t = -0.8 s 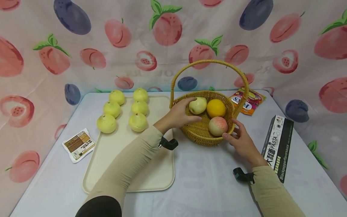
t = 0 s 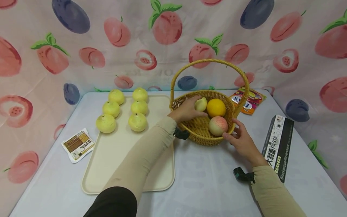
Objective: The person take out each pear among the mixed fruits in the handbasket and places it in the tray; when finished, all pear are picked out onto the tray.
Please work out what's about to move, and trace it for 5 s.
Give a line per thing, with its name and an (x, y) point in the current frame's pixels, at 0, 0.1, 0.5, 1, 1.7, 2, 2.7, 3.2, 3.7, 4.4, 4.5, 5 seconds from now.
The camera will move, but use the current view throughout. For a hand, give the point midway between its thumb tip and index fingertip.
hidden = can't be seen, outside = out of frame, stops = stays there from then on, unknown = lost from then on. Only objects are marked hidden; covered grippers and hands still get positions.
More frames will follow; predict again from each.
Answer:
yellow-green pear: (199, 105) (199, 105) (199, 105) (200, 105) (200, 113) (200, 113) (201, 115) (202, 109) (200, 104) (189, 102) (187, 102) (181, 106)
left hand: (205, 105) (205, 105) (205, 105) (204, 104) (204, 109) (204, 110) (206, 112) (206, 104) (204, 98) (192, 97) (191, 97) (185, 101)

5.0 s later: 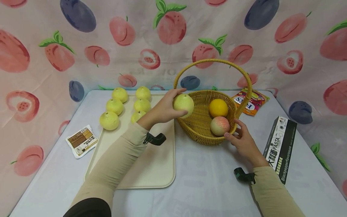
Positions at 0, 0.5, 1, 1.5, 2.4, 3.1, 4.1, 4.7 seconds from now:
yellow-green pear: (183, 105) (173, 107) (155, 110) (137, 112) (120, 126) (121, 134) (119, 132) (122, 129)
left hand: (188, 100) (177, 103) (158, 106) (140, 109) (122, 122) (122, 130) (117, 129) (119, 126)

